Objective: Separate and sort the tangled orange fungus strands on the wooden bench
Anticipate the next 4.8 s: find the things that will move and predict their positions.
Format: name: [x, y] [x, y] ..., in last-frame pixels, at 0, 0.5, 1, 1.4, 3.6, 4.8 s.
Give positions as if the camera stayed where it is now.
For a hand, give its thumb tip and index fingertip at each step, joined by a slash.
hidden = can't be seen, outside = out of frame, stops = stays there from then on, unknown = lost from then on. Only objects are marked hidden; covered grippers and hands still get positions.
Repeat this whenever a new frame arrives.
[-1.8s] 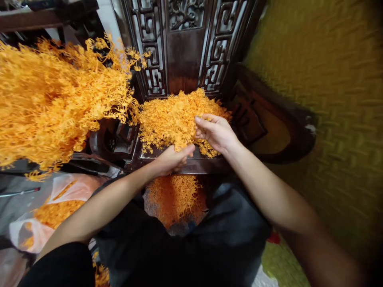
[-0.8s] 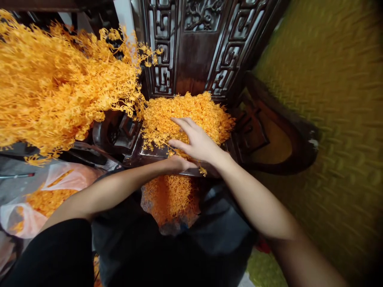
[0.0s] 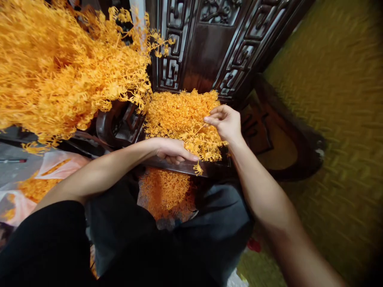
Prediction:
branching orange fungus sprig: [200, 146] [185, 158] [191, 169] [194, 176] [189, 166] [187, 165]
left hand: [204, 160]/[178, 154] [183, 175]/[168, 173] [188, 186]/[184, 181] [184, 188]/[176, 183] [179, 179]/[177, 174] [174, 173]/[170, 167]
right hand: [201, 119]/[210, 115] [226, 118]/[230, 118] [177, 128]/[186, 138] [227, 105]/[226, 115] [186, 127]/[192, 130] [169, 151]/[190, 157]

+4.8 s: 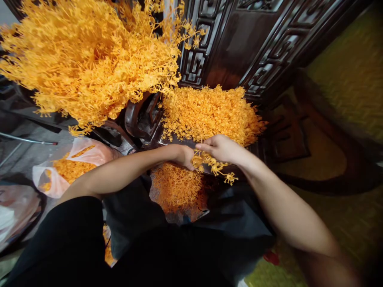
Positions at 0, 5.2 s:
branching orange fungus sprig: [208, 163] [190, 158]
left hand: [192, 169]/[188, 163] [179, 165]/[180, 166]
right hand: [192, 146]/[213, 154] [199, 144]/[204, 146]

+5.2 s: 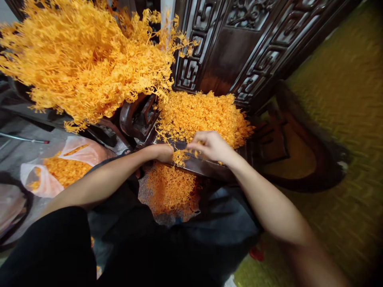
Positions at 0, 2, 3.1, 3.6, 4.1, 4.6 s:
branching orange fungus sprig: [181, 156] [181, 153] hidden [177, 150] [186, 151] [198, 153]
right hand: [189, 142]/[194, 145] [193, 136]/[205, 141] [222, 129]/[222, 135] [211, 120]/[212, 133] [236, 111]/[236, 123] [191, 146]/[195, 146]

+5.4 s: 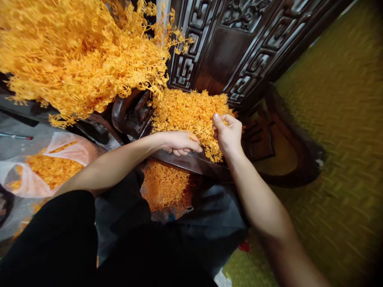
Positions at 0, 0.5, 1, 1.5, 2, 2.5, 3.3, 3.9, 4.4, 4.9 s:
branching orange fungus sprig: [194, 141] [193, 154] [186, 157] [178, 137] [175, 139] [182, 140] [181, 144] [183, 148] [187, 150] [184, 146]
left hand: [203, 154]/[190, 148] [191, 172]/[177, 165] [188, 165]/[170, 160] [189, 135]/[177, 143] [187, 141]/[172, 149] [193, 146]/[176, 152] [189, 150]/[173, 155] [191, 161]/[173, 164] [194, 165]/[174, 165] [194, 154]/[176, 160]
right hand: [219, 109]/[220, 122] [196, 141]/[193, 138] [211, 105]/[209, 106] [191, 132]/[197, 141] [216, 127]/[210, 121] [216, 105]/[203, 113] unknown

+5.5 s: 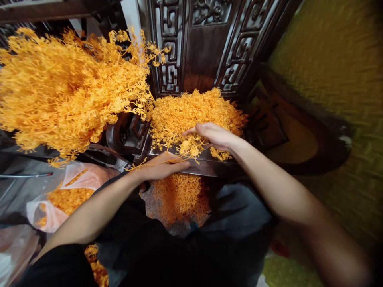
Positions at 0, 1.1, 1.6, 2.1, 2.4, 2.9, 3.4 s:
branching orange fungus sprig: [183, 152] [185, 160] [184, 159] [182, 152] [178, 150] [191, 148] [175, 145]
left hand: [192, 164]/[179, 174] [196, 171]/[177, 175] [194, 170]/[175, 177] [197, 158]/[178, 166] [193, 147]/[182, 158] [198, 155]/[183, 161] [194, 144]/[181, 155]
right hand: [191, 129]/[190, 141] [187, 158]/[187, 161] [221, 107]/[224, 116] [214, 100]/[214, 98] [198, 117]/[189, 121] [190, 126]/[191, 122] [214, 112]/[213, 109]

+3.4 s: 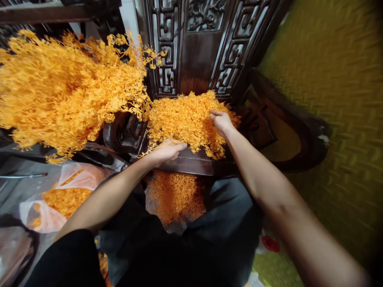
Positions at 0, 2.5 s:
branching orange fungus sprig: [171, 144] [174, 154]
left hand: [188, 144]/[176, 153] [184, 163]/[172, 173]
right hand: [208, 113]/[207, 110] [200, 103]/[196, 106]

